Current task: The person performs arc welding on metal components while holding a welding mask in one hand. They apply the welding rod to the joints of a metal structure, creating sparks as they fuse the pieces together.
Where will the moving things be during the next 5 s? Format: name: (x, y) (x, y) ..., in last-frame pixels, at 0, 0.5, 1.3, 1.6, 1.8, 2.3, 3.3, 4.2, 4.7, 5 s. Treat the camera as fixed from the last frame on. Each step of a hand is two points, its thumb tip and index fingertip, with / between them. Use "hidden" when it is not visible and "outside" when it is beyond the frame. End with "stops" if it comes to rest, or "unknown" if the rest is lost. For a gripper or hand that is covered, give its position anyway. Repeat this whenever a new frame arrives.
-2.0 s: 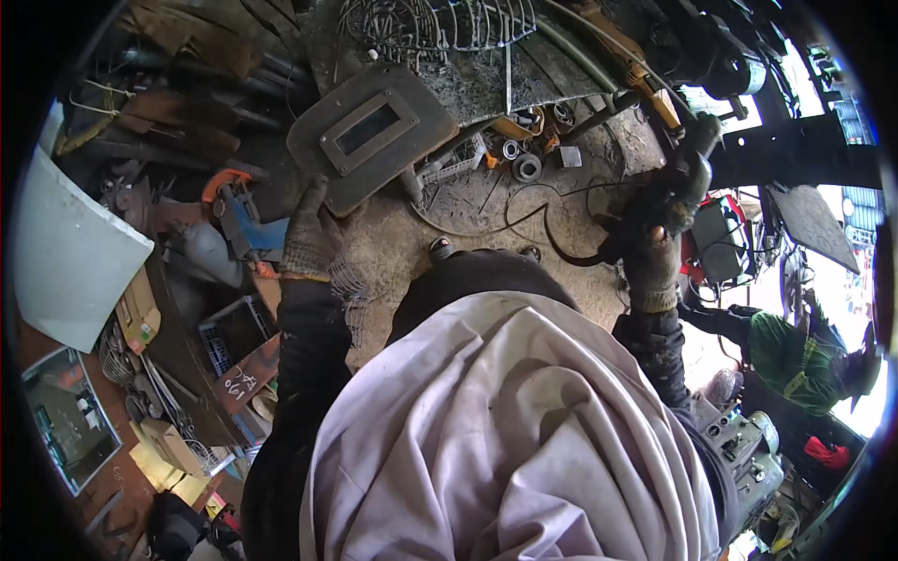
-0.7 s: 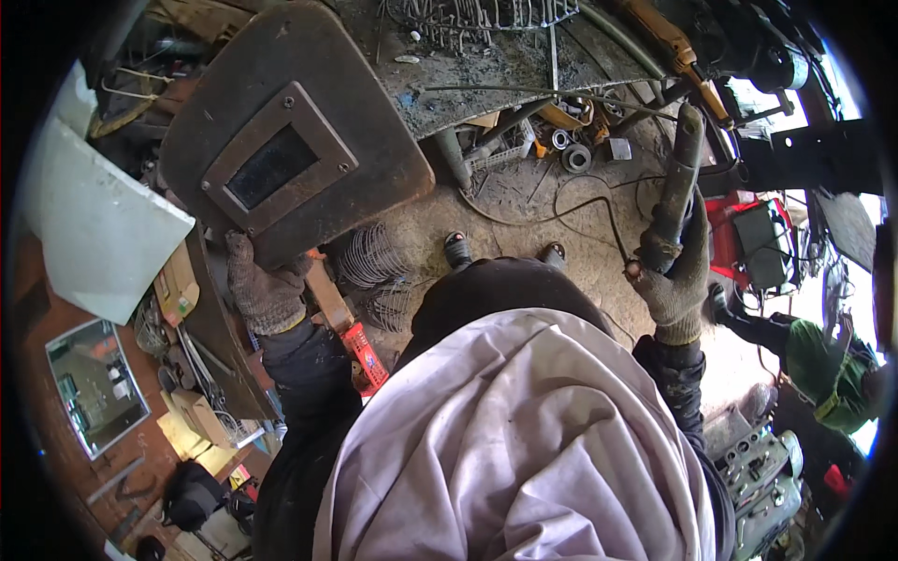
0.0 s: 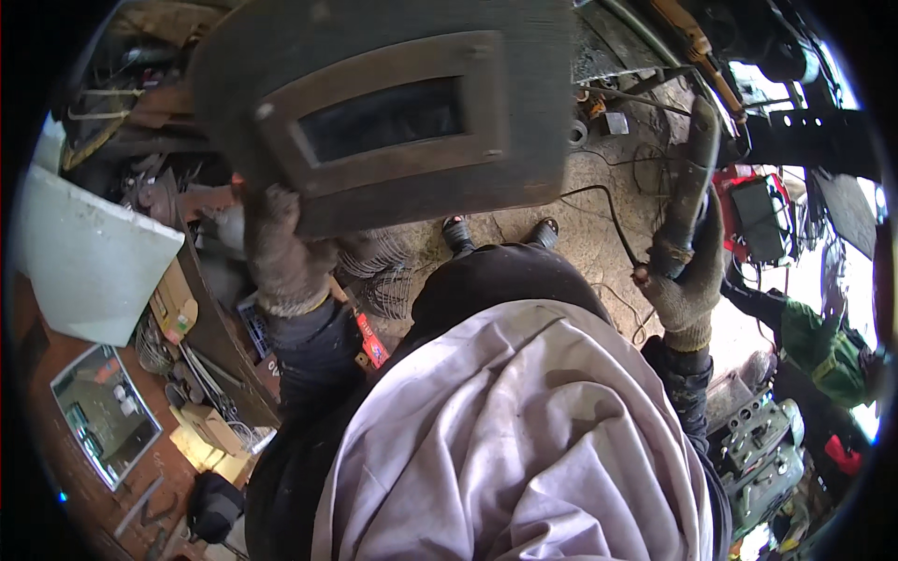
handheld welding mask with dark window: (382, 112) (455, 100) (373, 117) (293, 80) (299, 63) (325, 58) (432, 103) (306, 24) (453, 35) outside
electrode holder with welding rod and cable: (690, 189) (703, 176) (713, 206) (753, 261) (749, 256) (746, 251) (664, 260) (718, 283) stops
left hand: (277, 208)/(293, 152) (327, 189)/(296, 149) (270, 207)/(271, 177) (226, 185)/(228, 148) (234, 168)/(232, 138) (255, 157)/(252, 127) (315, 152)/(315, 105) (217, 118)/(245, 77) (288, 92)/(304, 65) (246, 62)/(285, 24)
right hand: (642, 271)/(711, 187) (647, 251)/(717, 175) (650, 272)/(718, 204) (693, 303)/(740, 254) (698, 297)/(742, 254) (707, 292)/(740, 245) (582, 303)/(678, 252) (646, 310)/(703, 280) (639, 301)/(696, 269) (640, 303)/(700, 276)

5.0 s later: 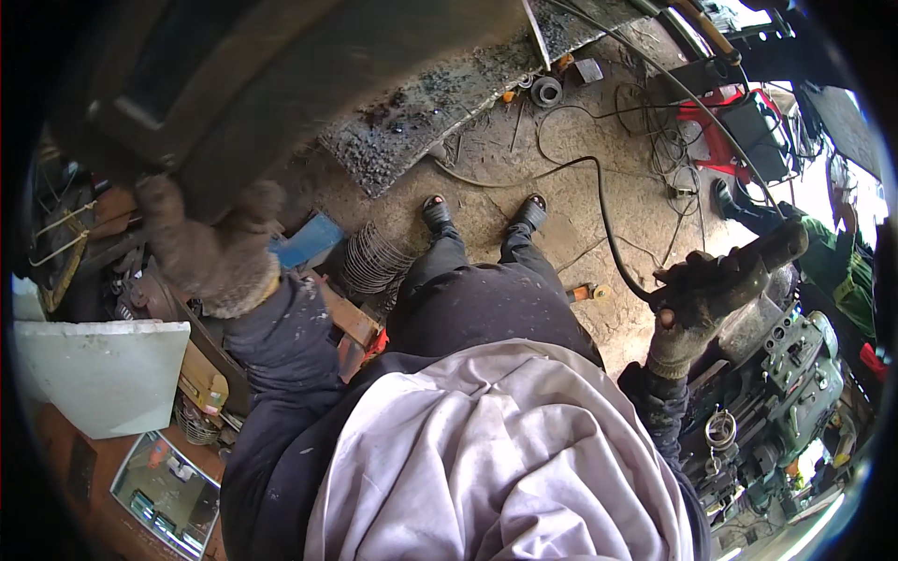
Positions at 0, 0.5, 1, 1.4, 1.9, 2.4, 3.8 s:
handheld welding mask with dark window: (196, 63) (412, 42) (463, 37) (396, 38) (466, 42) hidden (474, 39)
left hand: (156, 206)/(178, 134) (245, 172)/(227, 136) (323, 182)/(283, 142) (266, 173)/(214, 129) (298, 150)/(260, 98) (315, 153)/(243, 96) (327, 177)/(309, 145)

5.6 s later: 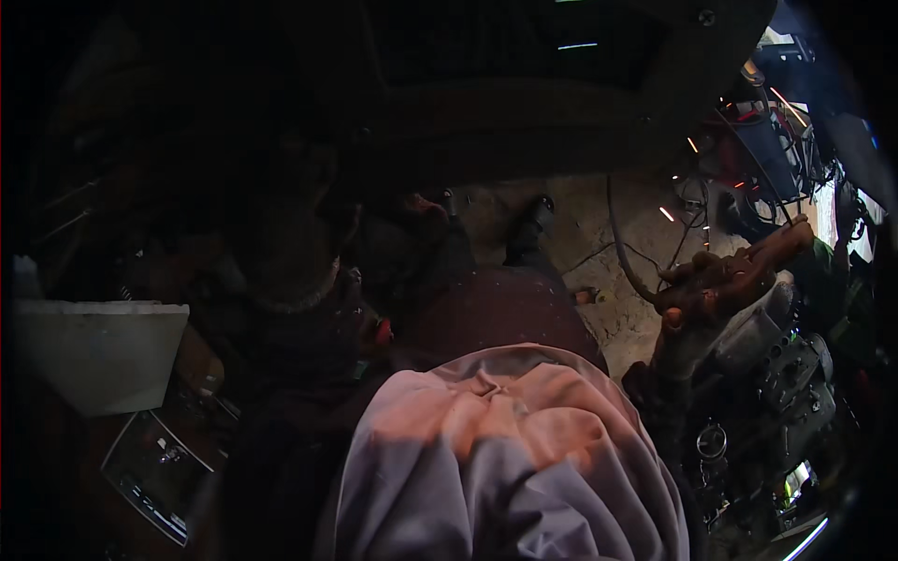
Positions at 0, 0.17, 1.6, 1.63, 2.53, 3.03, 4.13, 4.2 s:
handheld welding mask with dark window: (508, 45) (514, 46) (369, 37) (283, 48) (177, 66) (209, 52) (481, 49) (488, 49)
electrode holder with welding rod and cable: (744, 268) (743, 268) (749, 290) (748, 293) (717, 303) (720, 289) stops
left hand: (331, 163)/(309, 130) (341, 169)/(313, 130) (250, 185)/(239, 149) (228, 190)/(224, 152) (126, 216)/(146, 178) (140, 196)/(173, 144) (317, 180)/(258, 134) (325, 185)/(265, 139)
right hand: (666, 315)/(727, 260) (666, 315)/(719, 256) (687, 321)/(733, 270) (688, 320)/(735, 271) (632, 341)/(699, 286) (634, 327)/(697, 272) (626, 321)/(699, 273) (627, 322)/(699, 273)

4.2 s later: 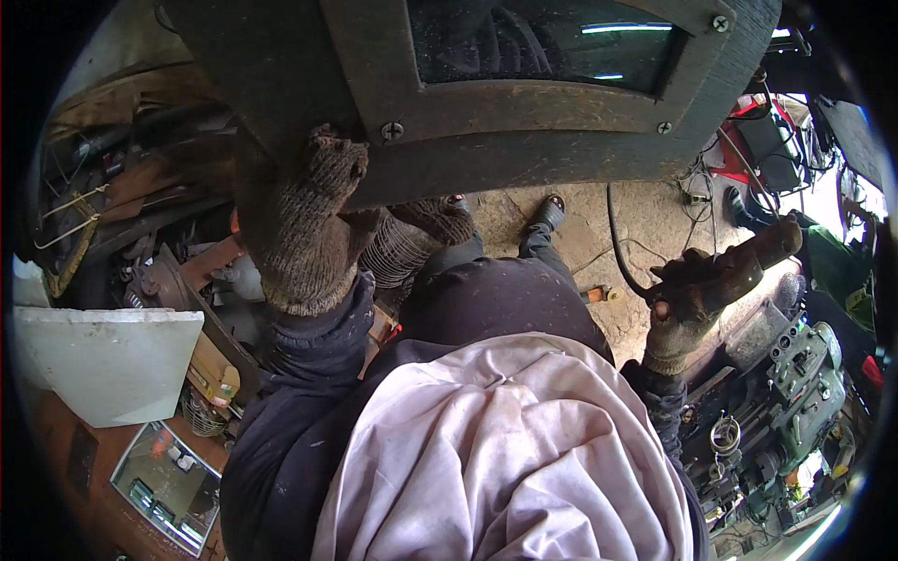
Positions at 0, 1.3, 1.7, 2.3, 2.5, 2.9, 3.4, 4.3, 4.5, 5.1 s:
handheld welding mask with dark window: (530, 49) (499, 38) (385, 28) (360, 25) (459, 29) (505, 34) (497, 34) (514, 36) (523, 37) (528, 38)
electrode holder with welding rod and cable: (735, 268) (737, 282) (741, 287) stops
left hand: (365, 180)/(309, 130) (356, 181)/(325, 141) (232, 141)/(235, 87) (212, 128)/(223, 85) (269, 141)/(254, 92) (311, 153)/(275, 122) (339, 171)/(316, 133) (286, 175)/(273, 116) (273, 168)/(255, 122) (328, 162)/(300, 123)
right hand: (657, 307)/(717, 258) (651, 300)/(727, 266) (649, 306)/(710, 267) (653, 300)/(721, 265) (652, 303)/(722, 268) (652, 304)/(720, 267) (652, 306)/(721, 267) (715, 293)/(715, 250) (706, 282)/(702, 243) (653, 297)/(734, 276)

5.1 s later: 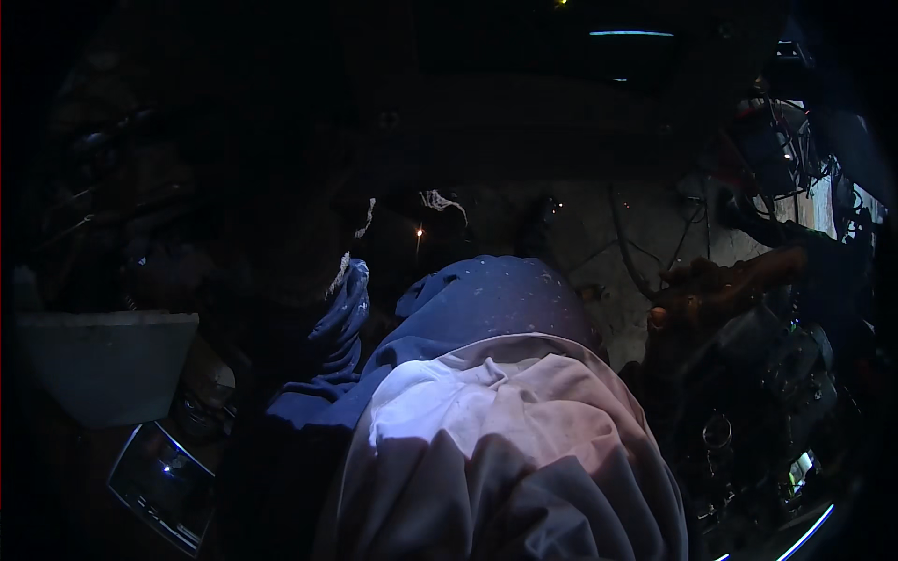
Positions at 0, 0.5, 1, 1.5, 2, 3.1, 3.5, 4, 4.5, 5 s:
handheld welding mask with dark window: (533, 45) (495, 42) (203, 19) (210, 21) (220, 10) (337, 41) (346, 54) (582, 48) (566, 49) (549, 50)
electrode holder with welding rod and cable: (735, 290) (738, 291) (732, 278) (727, 268) (738, 240) (745, 141) stops
left hand: (329, 166)/(301, 127) (325, 159)/(288, 118) (124, 177)/(145, 127) (135, 183)/(150, 134) (138, 187)/(157, 142) (341, 285)/(296, 186) (353, 328)/(266, 226) (528, 233)/(488, 216) (510, 233)/(479, 216) (486, 238)/(440, 220)
right hand: (647, 300)/(727, 280) (675, 316)/(733, 268) (659, 310)/(715, 261) (652, 302)/(710, 256) (694, 282)/(714, 230) (735, 196)/(725, 135) (727, 196)/(724, 135) (711, 190)/(718, 134) (711, 191)/(723, 130) (707, 200)/(721, 135)

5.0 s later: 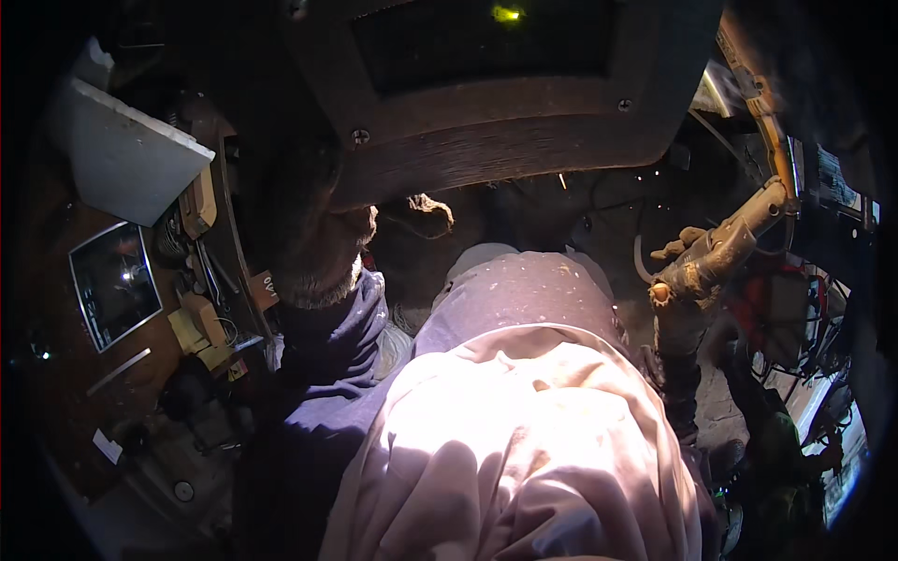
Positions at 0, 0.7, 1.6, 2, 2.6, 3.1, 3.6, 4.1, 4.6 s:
handheld welding mask with dark window: (483, 49) hidden (259, 26) (269, 32) (264, 27) (275, 32) (351, 32) (437, 51) (393, 61)
electrode holder with welding rod and cable: (730, 241) hidden (610, 345) (625, 329) (622, 321) (621, 313) stops
left hand: (350, 176)/(309, 144) (189, 204)/(187, 172) (195, 123)/(215, 90) (201, 129)/(211, 97) (193, 122)/(210, 88) (196, 126)/(213, 91) (224, 116)/(228, 86) (313, 145)/(299, 115) (290, 140)/(270, 110)
right hand: (645, 283)/(707, 232) (681, 306)/(733, 261) (507, 324)/(615, 331) (526, 309)/(624, 315) (516, 309)/(620, 310) (514, 306)/(625, 304) (519, 304)/(621, 292) (519, 307)/(632, 295) (545, 316)/(612, 278)

